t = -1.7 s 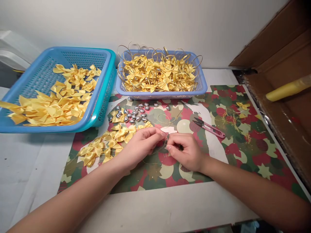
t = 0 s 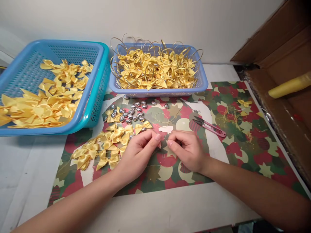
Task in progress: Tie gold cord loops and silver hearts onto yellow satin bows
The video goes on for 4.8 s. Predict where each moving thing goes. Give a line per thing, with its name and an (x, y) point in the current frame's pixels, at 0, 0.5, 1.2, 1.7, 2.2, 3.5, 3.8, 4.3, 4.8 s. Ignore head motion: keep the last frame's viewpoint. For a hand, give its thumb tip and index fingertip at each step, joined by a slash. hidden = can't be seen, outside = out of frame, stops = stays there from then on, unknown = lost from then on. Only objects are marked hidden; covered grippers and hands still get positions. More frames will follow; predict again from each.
left hand: (161, 134)/(156, 151) (162, 135)/(153, 151) (162, 136)/(154, 152) (161, 136)/(162, 151) (162, 139)/(163, 152) (162, 142)/(163, 154) (161, 136)/(160, 149) (162, 136)/(162, 147) (163, 137)/(164, 146)

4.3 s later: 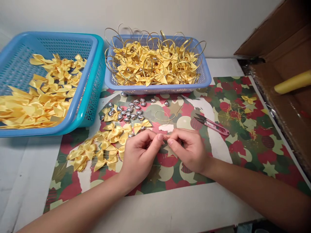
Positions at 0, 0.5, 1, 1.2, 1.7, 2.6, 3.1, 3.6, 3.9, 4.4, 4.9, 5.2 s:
left hand: (162, 135)/(163, 147) (163, 136)/(165, 146) (162, 135)/(164, 148) (155, 131)/(158, 148) (163, 133)/(164, 136) (161, 139)/(157, 151) (161, 143)/(156, 153) stops

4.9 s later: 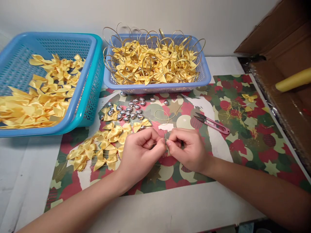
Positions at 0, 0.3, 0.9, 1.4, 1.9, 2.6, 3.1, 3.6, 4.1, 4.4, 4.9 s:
left hand: (161, 140)/(157, 150) (161, 140)/(157, 151) (161, 139)/(158, 150) (161, 140)/(158, 151) (161, 139)/(158, 151) (162, 140)/(161, 150) (164, 141)/(160, 150) (163, 140)/(162, 148) (166, 139)/(165, 144) (165, 137)/(164, 143) (166, 132)/(164, 140)

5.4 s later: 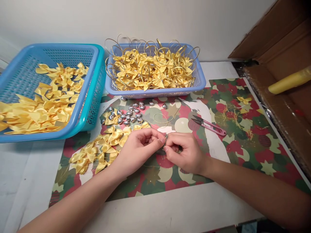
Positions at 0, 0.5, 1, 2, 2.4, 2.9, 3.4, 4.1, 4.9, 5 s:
thin yellow thread: (152, 166) (151, 167) (151, 167) (151, 166) (150, 167) (149, 168) (150, 167) (153, 152) (153, 160) (151, 162)
sewing needle: (165, 140) (163, 142) (163, 146) (162, 143) (161, 141) (160, 140) (160, 138) (158, 139) (156, 140) (154, 140)
left hand: (166, 138)/(165, 143) (164, 136)/(161, 144) (162, 143)/(162, 151) (165, 133)/(159, 145) (162, 130)/(159, 140) (161, 130)/(159, 140) (161, 130)/(159, 139) (158, 128)/(157, 138) (156, 129)/(153, 140) (154, 129)/(151, 139)
right hand: (168, 148)/(177, 155) (167, 148)/(177, 155) (167, 149)/(178, 156) (167, 149)/(176, 157) (167, 150)/(175, 158) (167, 150)/(167, 158) (165, 144)/(165, 153) (164, 152)/(166, 158) (163, 162)/(167, 169) (162, 164)/(166, 170)

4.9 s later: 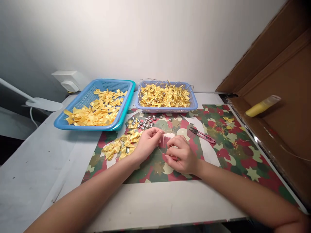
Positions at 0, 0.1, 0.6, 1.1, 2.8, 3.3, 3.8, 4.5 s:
thin yellow thread: (161, 152) (160, 152) (163, 146) (150, 154) hidden hidden hidden (165, 91)
left hand: (165, 131)/(162, 139) (164, 129)/(161, 137) (154, 125)/(151, 129) (141, 114)/(131, 129) (113, 144)/(123, 136) (132, 141)/(133, 148) (148, 120)/(146, 127) (159, 83)/(158, 92)
right hand: (168, 154)/(171, 159) (167, 154)/(170, 159) (165, 158)/(167, 161) (161, 172)/(163, 172) unknown

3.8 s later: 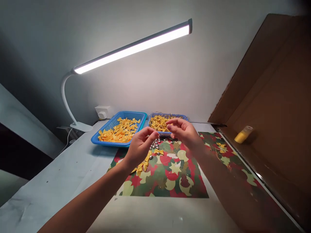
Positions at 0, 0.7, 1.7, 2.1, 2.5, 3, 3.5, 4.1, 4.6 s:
thin yellow thread: hidden (169, 120) (177, 114) (175, 116) (173, 114) (172, 113) (192, 103) (170, 104) (164, 110)
sewing needle: hidden hidden (216, 97) (217, 99) (219, 98) (220, 97) (203, 80) (171, 84) (164, 83)
left hand: (159, 134)/(158, 138) (165, 116)/(165, 120) (145, 115)/(145, 117) (133, 112)/(135, 112) (128, 115)/(130, 112) (130, 114)/(131, 113) (140, 115)/(139, 116) (172, 128)/(176, 118) (167, 131)/(168, 122)
right hand: (166, 125)/(167, 124) (168, 115)/(168, 119) (211, 99)/(214, 102) (212, 101)/(215, 101) (214, 103)/(216, 102) (214, 100)/(218, 100) (200, 83)/(199, 85) (171, 83)/(170, 86) (163, 82)/(163, 85)

